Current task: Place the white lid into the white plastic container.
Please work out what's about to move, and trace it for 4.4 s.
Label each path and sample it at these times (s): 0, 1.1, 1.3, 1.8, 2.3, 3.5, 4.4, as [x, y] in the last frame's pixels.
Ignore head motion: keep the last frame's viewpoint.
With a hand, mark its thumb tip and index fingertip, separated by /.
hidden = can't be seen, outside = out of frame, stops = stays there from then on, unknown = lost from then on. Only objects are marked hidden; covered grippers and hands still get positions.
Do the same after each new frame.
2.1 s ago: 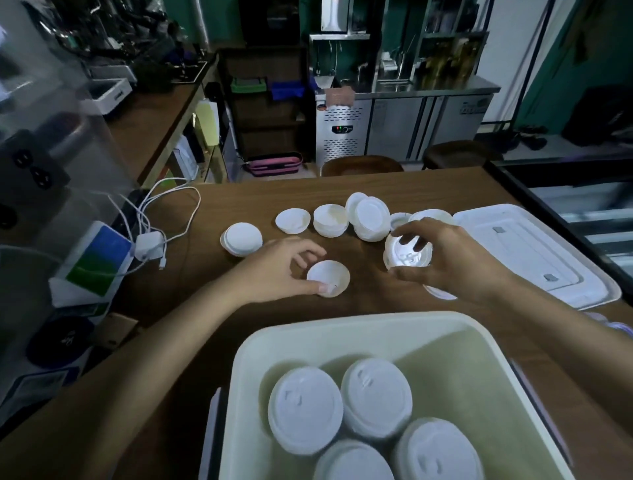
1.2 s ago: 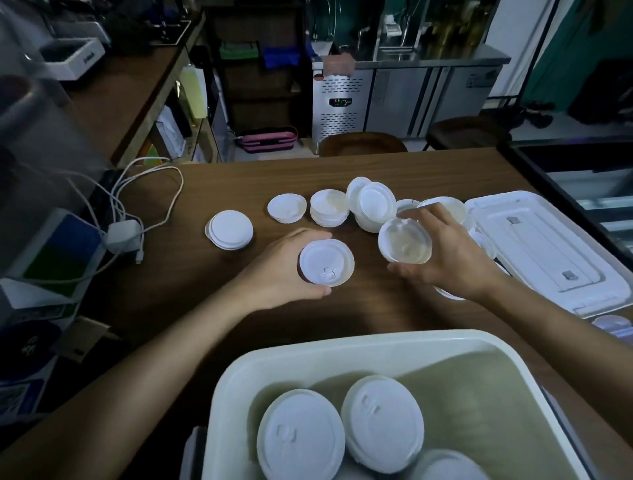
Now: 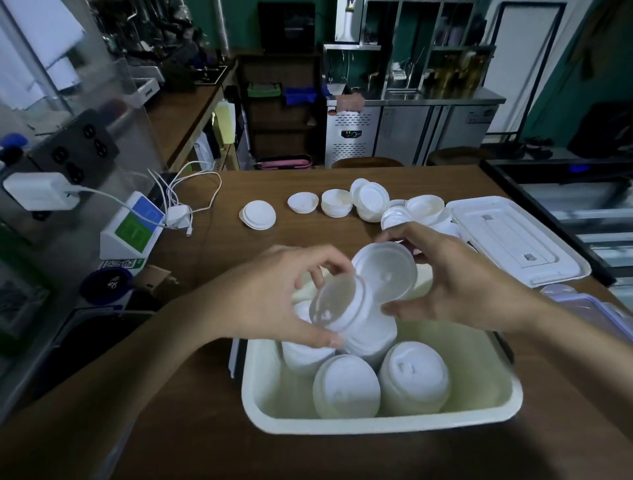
white cup lid: [340, 303] [350, 386] [350, 387] [350, 388] [349, 387] hidden hidden
white cup lid: [384, 271] [387, 312] [370, 320] stops
left hand: [343, 345]/[358, 275] [349, 402]/[363, 354] [347, 404]/[366, 354] [350, 406]/[368, 356] [346, 404]/[366, 352] [269, 233]/[255, 194] [278, 232]/[265, 203]
right hand: [382, 312]/[378, 247] [390, 349]/[366, 280] [366, 348]/[356, 283] [361, 358]/[350, 300] [365, 359]/[350, 290] [315, 216]/[313, 189] [297, 212]/[302, 188]

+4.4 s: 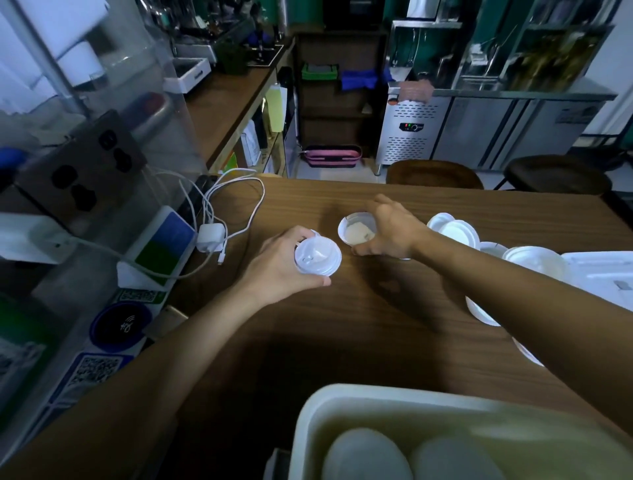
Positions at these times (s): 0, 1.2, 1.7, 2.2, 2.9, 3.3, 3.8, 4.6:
white cup lid: [318, 255] outside outside outside outside stops
white cup lid: [357, 229] outside outside outside stops
white cup lid: hidden [303, 244] [303, 244] [303, 244] [303, 244] [303, 244] [306, 244] [330, 269]
white cup lid: [407, 240] [407, 240] [407, 240] [407, 240] [407, 240] [407, 240] [407, 240] [401, 262]
left hand: [329, 285]/[316, 242] outside outside outside outside [354, 303]/[358, 287] [327, 262]/[302, 224] [346, 290]/[330, 248]
right hand: [355, 254]/[364, 219] outside/[540, 437] outside/[461, 461] outside/[446, 463] outside/[481, 428] [444, 324]/[445, 284] [408, 256]/[406, 243] [407, 275]/[405, 265]

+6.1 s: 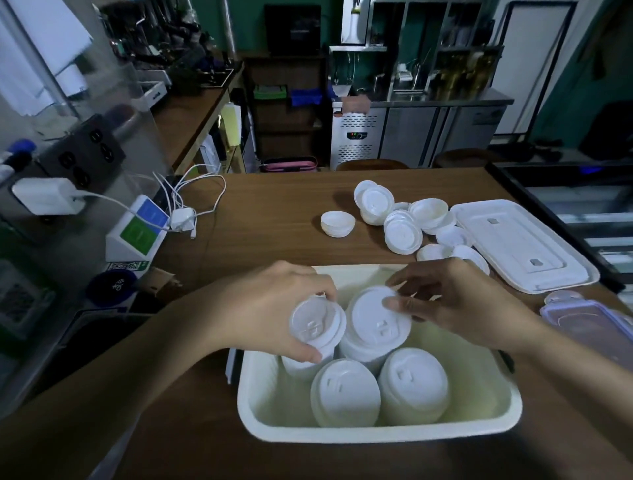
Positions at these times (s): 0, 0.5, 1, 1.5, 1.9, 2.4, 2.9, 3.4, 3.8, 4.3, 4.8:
white cup lid: [316, 322] [308, 327] [311, 335] [309, 333] [307, 325] stops
white cup lid: [379, 317] [367, 327] [366, 325] [366, 324] [368, 325] [368, 325] [368, 325] [368, 325] [368, 325] hidden hidden
white cup lid: [337, 222] [337, 222] [337, 222] [337, 222] [337, 222] [339, 221] [340, 223] [336, 224] [323, 309] [342, 358] [342, 379]
white cup lid: [403, 236] [403, 236] [403, 236] [403, 236] [403, 236] [401, 231] [404, 225] [396, 232] [411, 299] [386, 311] [371, 318]
left hand: [322, 359]/[336, 302] [320, 355]/[325, 301] [320, 351]/[328, 304] [328, 339]/[333, 291] [349, 229]/[343, 210] [351, 231]/[329, 209] [352, 238]/[340, 214] [348, 253]/[349, 204] [321, 342]/[361, 270] [359, 405]/[390, 330] [351, 416]/[387, 347]
right hand: [389, 303]/[388, 284] [371, 333]/[366, 299] [367, 347]/[356, 286] [365, 343]/[357, 284] [401, 238]/[410, 214] [386, 246]/[413, 225] [389, 240]/[408, 213] [389, 263]/[392, 203] [409, 329]/[381, 259] [384, 343]/[375, 283] [371, 347]/[371, 298]

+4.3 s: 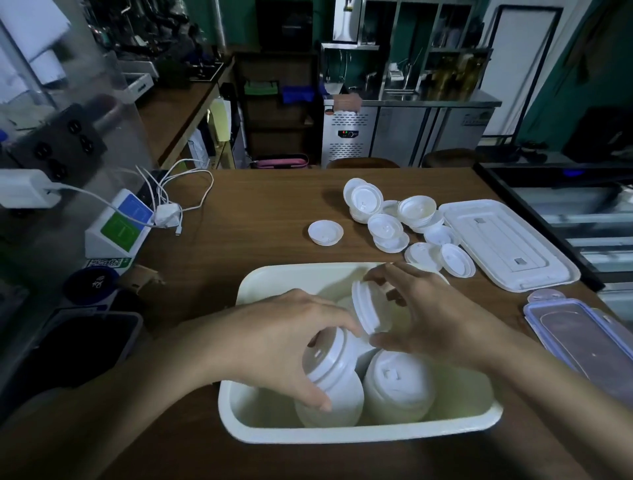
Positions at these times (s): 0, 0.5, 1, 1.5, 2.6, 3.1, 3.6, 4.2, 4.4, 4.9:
white cup lid: [327, 356] [327, 377] [337, 388] [337, 395] [338, 386] stops
white cup lid: [372, 309] [357, 316] [354, 319] [350, 321] [351, 324] [351, 324] [351, 324] [351, 324] [351, 324] hidden
white cup lid: [325, 233] [325, 233] [325, 233] [325, 233] [325, 233] [325, 231] [319, 215] [305, 276] [301, 289] [297, 322]
white cup lid: [385, 227] [385, 227] [385, 227] [385, 227] [385, 227] [384, 226] [380, 212] [375, 291] [370, 299] [352, 316]
left hand: [343, 404]/[375, 328] [334, 415]/[372, 345] [343, 409]/[368, 362] [343, 414]/[366, 374] [330, 228]/[328, 213] [333, 246]/[319, 220] [321, 238]/[323, 196] [293, 307]/[325, 227] [289, 322]/[326, 246] [303, 353]/[313, 295]
right hand: [370, 341]/[361, 281] [356, 345]/[357, 296] [359, 333]/[355, 300] [351, 339]/[346, 296] [380, 236]/[392, 209] [370, 237]/[396, 215] [372, 236]/[383, 194] [373, 330]/[358, 253] [370, 335]/[364, 263] [349, 338]/[342, 283]

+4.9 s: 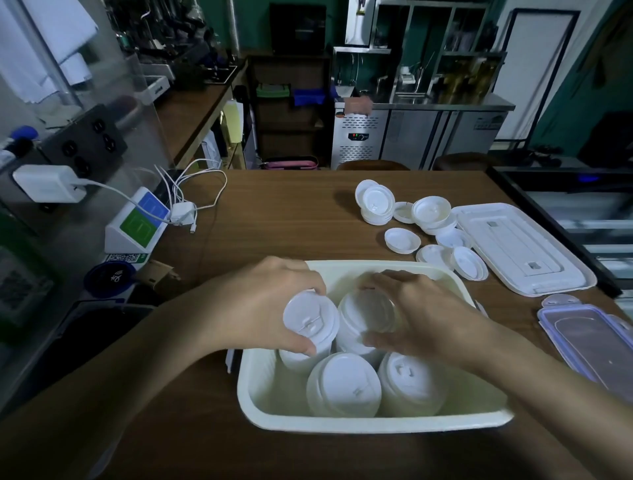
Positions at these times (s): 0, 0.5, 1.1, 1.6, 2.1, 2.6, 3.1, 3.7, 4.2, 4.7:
white cup lid: [311, 319] [309, 326] [338, 331] [402, 328] [405, 312] stops
white cup lid: [365, 315] [364, 319] [390, 323] [449, 329] [456, 325] stops
white cup lid: [433, 256] [433, 256] [433, 256] [433, 256] [433, 256] [438, 257] [442, 224] [463, 363] [440, 394] [427, 395]
white cup lid: [469, 263] [469, 263] [469, 263] [469, 263] [469, 263] [468, 260] [510, 240] [546, 334] [510, 385] [492, 400]
left hand: [317, 348]/[327, 292] [317, 339]/[329, 297] [349, 338]/[361, 302] [433, 339]/[431, 299] [449, 257]/[445, 242] [444, 267]/[436, 251] [456, 238]/[451, 209] [493, 397]/[489, 338] [462, 422]/[469, 379] [448, 415]/[463, 371]
right hand: [361, 335]/[355, 282] [356, 335]/[353, 291] [387, 345]/[383, 302] [472, 351]/[454, 285] [482, 271]/[484, 238] [464, 273]/[471, 248] [514, 266]/[516, 214] [578, 390]/[540, 293] [532, 430]/[499, 342] [511, 426]/[470, 358]

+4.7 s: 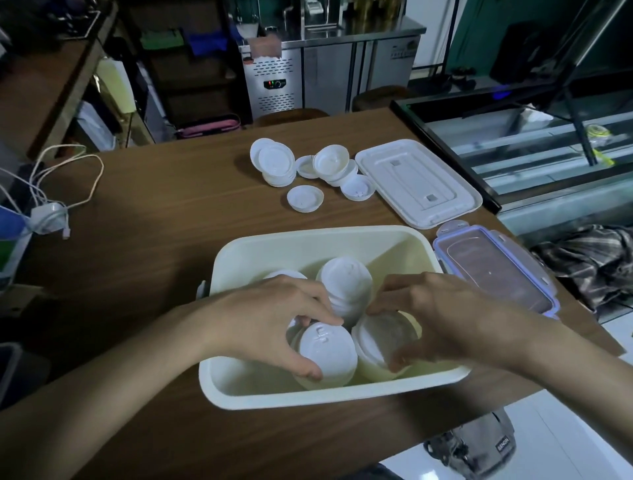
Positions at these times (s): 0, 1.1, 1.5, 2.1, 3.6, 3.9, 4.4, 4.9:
white cup lid: [305, 198] [305, 198] [306, 197] [315, 197] [283, 275] [279, 288] [282, 298] [276, 300]
white cup lid: [357, 187] [357, 187] [359, 186] [354, 192] [348, 261] [337, 278] [338, 284] [340, 279]
left hand: [327, 374]/[347, 325] [317, 205]/[316, 203] [313, 208]/[300, 189] [326, 209]/[302, 197] [296, 311]/[294, 253] [290, 315]/[289, 260] [288, 315]/[293, 263] [309, 277]/[304, 238]
right hand: [387, 365]/[355, 311] [351, 221]/[357, 198] [353, 197]/[363, 166] [350, 200]/[360, 164] [355, 297]/[339, 235] [333, 295]/[318, 247] [332, 300]/[323, 265] [350, 254]/[338, 226]

